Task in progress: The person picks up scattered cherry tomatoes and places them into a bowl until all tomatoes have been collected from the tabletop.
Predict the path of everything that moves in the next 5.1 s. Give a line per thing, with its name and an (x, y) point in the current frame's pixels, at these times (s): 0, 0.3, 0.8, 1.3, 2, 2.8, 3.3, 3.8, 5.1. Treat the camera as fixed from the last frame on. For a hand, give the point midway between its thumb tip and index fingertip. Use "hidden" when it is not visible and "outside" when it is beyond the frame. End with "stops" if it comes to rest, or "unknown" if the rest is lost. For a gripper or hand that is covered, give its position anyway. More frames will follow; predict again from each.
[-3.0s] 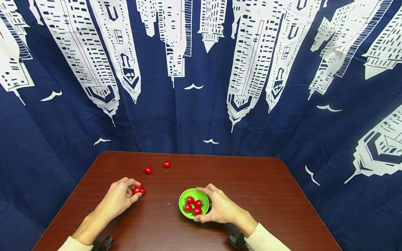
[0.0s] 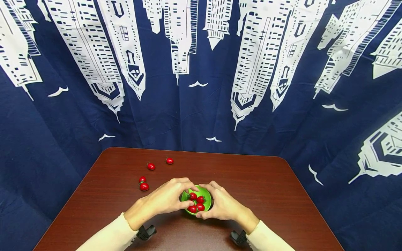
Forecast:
red cherry tomato: (144, 187) (144, 187) (144, 187) (144, 187) (144, 187) (144, 187) (144, 189) (145, 191) (154, 188)
left hand: (199, 198) (199, 198) (192, 193) (181, 188) (165, 185) (151, 190) (150, 192) (152, 193) (159, 190)

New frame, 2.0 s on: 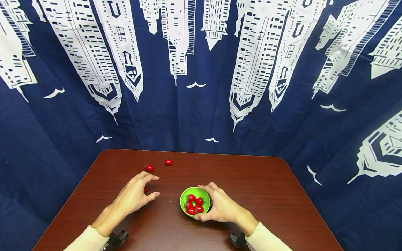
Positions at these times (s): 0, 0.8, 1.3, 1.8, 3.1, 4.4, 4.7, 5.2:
red cherry tomato: (142, 189) (142, 189) (142, 191) (143, 193) (152, 190) (181, 186) (188, 187) (193, 191)
left hand: (163, 187) (150, 192) (149, 194) (150, 195) (158, 192) (187, 188) (194, 189) (200, 193)

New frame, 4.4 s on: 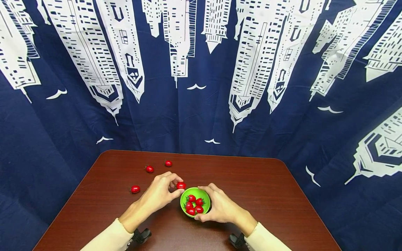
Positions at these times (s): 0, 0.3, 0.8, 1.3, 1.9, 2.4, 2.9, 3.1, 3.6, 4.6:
red cherry tomato: (181, 186) (188, 187) (194, 191) (200, 202) stops
left hand: (187, 188) (194, 189) (200, 193) (201, 192) (194, 190) (180, 186) (160, 185) (154, 187) (147, 190) (146, 191)

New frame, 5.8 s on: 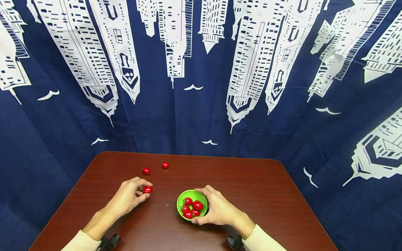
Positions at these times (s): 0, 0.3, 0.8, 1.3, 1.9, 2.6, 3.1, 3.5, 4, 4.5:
red cherry tomato: (148, 190) (152, 189) (162, 185) (176, 185) (189, 187) (193, 196) stops
left hand: (155, 192) (159, 190) (170, 187) (183, 186) (195, 189) (200, 189) (197, 187) (189, 182) (174, 176) (164, 173)

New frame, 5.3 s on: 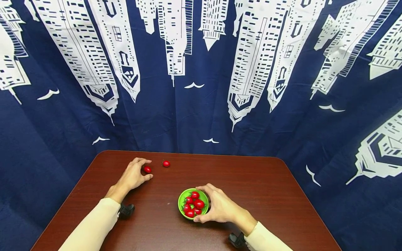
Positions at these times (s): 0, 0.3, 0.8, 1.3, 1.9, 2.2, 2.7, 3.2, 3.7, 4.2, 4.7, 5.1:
red cherry tomato: (147, 169) (147, 169) (148, 171) (148, 172) (149, 172) (151, 173) (155, 174) (161, 175) (166, 178) (173, 183) (178, 188) (184, 191)
left hand: (156, 169) (157, 170) (155, 172) (154, 172) (156, 172) (157, 174) (162, 175) (168, 176) (172, 179) (179, 183) (185, 189) (190, 192)

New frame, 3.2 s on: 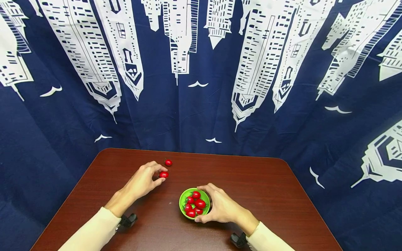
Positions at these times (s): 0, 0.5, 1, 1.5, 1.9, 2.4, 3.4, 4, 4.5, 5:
red cherry tomato: (164, 175) (169, 178) (175, 183) (181, 188) (186, 191) (192, 193) (193, 202) stops
left hand: (170, 176) (175, 179) (181, 183) (187, 189) (192, 192) (198, 194) (201, 192) (195, 182) (186, 172) (180, 166)

